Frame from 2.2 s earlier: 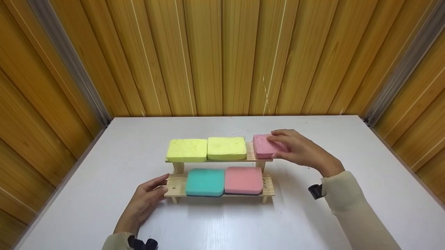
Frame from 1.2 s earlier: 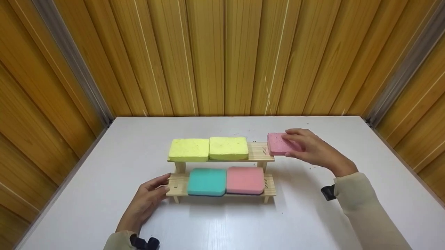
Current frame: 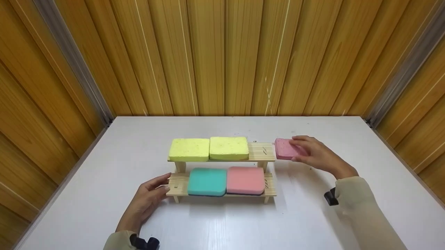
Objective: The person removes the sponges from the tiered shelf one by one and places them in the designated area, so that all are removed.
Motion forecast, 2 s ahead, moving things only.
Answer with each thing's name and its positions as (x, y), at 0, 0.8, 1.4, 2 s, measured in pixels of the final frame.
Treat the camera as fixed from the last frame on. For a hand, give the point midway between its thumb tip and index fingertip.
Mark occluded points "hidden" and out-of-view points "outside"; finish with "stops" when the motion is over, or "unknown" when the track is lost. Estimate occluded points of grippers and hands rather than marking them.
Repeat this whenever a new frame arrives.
dark pink sponge: (294, 149) (292, 158) (292, 163) (292, 165)
right hand: (295, 153) (294, 161) (293, 165) (292, 168)

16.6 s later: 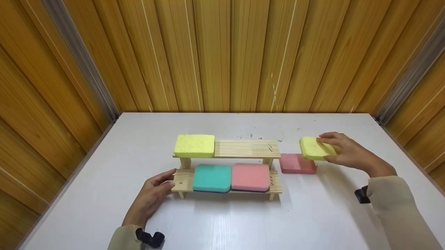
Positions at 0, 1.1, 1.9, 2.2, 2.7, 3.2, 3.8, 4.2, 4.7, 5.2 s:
yellow sponge: (320, 148) (327, 152) (328, 156) (330, 157) (332, 159) (332, 161) stops
right hand: (325, 151) (332, 156) (332, 159) (334, 160) (335, 162) (336, 163) (336, 165) stops

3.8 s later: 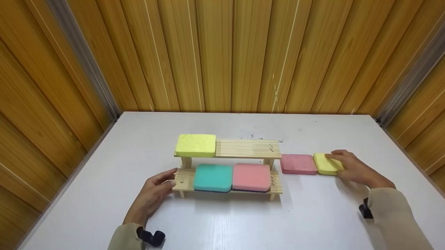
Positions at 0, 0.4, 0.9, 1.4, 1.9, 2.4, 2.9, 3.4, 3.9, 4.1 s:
right hand: (336, 166) (335, 167) (335, 168) (334, 167) (332, 165) (329, 159) (323, 153) (316, 150) (305, 147) (300, 145)

